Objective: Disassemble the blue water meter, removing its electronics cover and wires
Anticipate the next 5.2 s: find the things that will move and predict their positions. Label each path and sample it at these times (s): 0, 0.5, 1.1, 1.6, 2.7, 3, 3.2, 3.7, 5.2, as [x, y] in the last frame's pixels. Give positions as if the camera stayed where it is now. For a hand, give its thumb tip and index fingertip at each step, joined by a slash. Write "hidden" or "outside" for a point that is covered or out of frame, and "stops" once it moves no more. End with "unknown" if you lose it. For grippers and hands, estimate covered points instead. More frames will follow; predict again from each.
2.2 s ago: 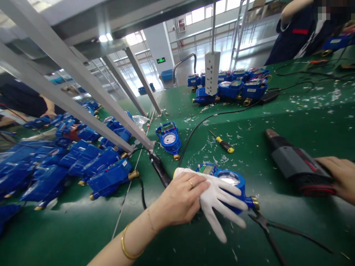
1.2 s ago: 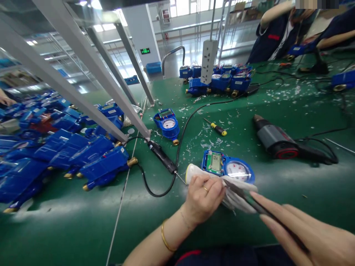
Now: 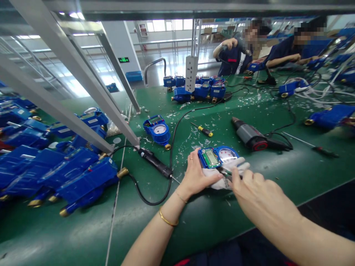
blue water meter: [220, 157] [218, 153] [216, 146] [209, 140] [208, 140] [218, 172] [217, 180] [223, 198] [223, 199]
blue electronics cover with LCD: [209, 158] [209, 155] [207, 150] [201, 144] [204, 146] [219, 185] [219, 193] [232, 217] [230, 217]
white work glove: [225, 174] [225, 171] [225, 160] [217, 149] [245, 190] stops
black pliers: [229, 174] [232, 171] [232, 163] [224, 149] [229, 143] [247, 177] [248, 180] [251, 190] [235, 158]
left hand: [220, 177]/[202, 148] [220, 168]/[206, 148] [220, 175]/[202, 140] [215, 159]/[198, 141] [215, 156]/[204, 132] [204, 166]/[206, 159] [215, 154]/[212, 153] [225, 169]/[227, 178] [222, 168]/[222, 167]
right hand: [247, 182]/[237, 172] [251, 177]/[244, 172] [241, 164]/[241, 162] [242, 148]/[233, 147] [240, 142]/[236, 140] [267, 166]/[250, 166] unknown

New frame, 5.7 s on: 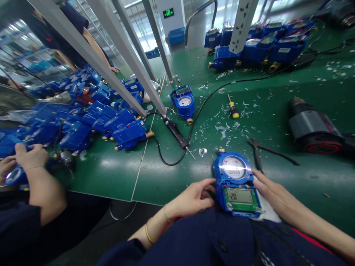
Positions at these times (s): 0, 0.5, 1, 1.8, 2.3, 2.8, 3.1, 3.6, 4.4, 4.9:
blue water meter: [235, 181] [221, 138] [222, 136] [223, 140] [224, 140] [226, 139] [232, 140] [226, 146] stops
blue electronics cover with LCD: [241, 199] [210, 137] [210, 135] [206, 133] [208, 129] [212, 130] [221, 128] [220, 123] [240, 124] [246, 123]
white work glove: [267, 208] [221, 173] [229, 180] stops
left hand: [213, 204]/[222, 188] [203, 133]/[204, 138] [218, 144]/[206, 126] [213, 146]/[203, 123] [215, 141]/[204, 120] [221, 145]/[208, 118] [229, 141]/[212, 112] [210, 114]/[220, 113] [223, 133]/[224, 131] [235, 120]/[233, 129]
right hand: [252, 181]/[243, 170] [225, 161]/[224, 150] [237, 142]/[242, 114] [227, 150]/[238, 119] [229, 150]/[236, 120] [230, 150]/[233, 124] [231, 149]/[238, 113] [233, 133]/[235, 108] [239, 134]/[236, 120] [244, 129]/[238, 115]

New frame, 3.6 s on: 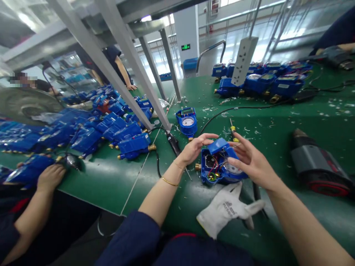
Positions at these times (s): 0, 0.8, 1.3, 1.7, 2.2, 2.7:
blue electronics cover with LCD: [218, 147] [237, 151] [242, 151] [245, 155] [245, 150] [239, 147]
left hand: [207, 138]/[218, 137] [219, 158]/[222, 155] [230, 147]/[230, 154] [224, 168]/[223, 164] [233, 163]/[233, 161] [215, 148]/[217, 150]
right hand: [228, 159]/[234, 134] [234, 161]/[233, 146] [240, 157]/[236, 142] [246, 164]/[242, 142] [243, 157]/[242, 141] [237, 152]/[235, 139]

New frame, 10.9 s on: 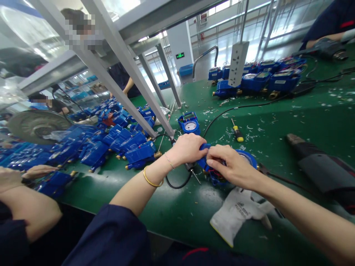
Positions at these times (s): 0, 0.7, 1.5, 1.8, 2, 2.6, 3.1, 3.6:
blue electronics cover with LCD: [204, 153] [202, 147] [201, 149] [205, 152] [208, 152] [208, 155] [205, 156] [202, 161]
left hand: [206, 148]/[200, 151] [197, 138]/[191, 146] [196, 143]/[189, 153] [199, 146]/[192, 156] [201, 146]/[196, 156] [201, 149]/[195, 159] [200, 151]/[194, 160] [196, 154]/[192, 163]
right hand: [208, 160]/[213, 167] [220, 181]/[219, 185] [221, 156]/[228, 166] [228, 154]/[231, 161] [223, 157]/[230, 161] [222, 176]/[224, 185] [226, 162]/[227, 164] [226, 169]/[219, 169]

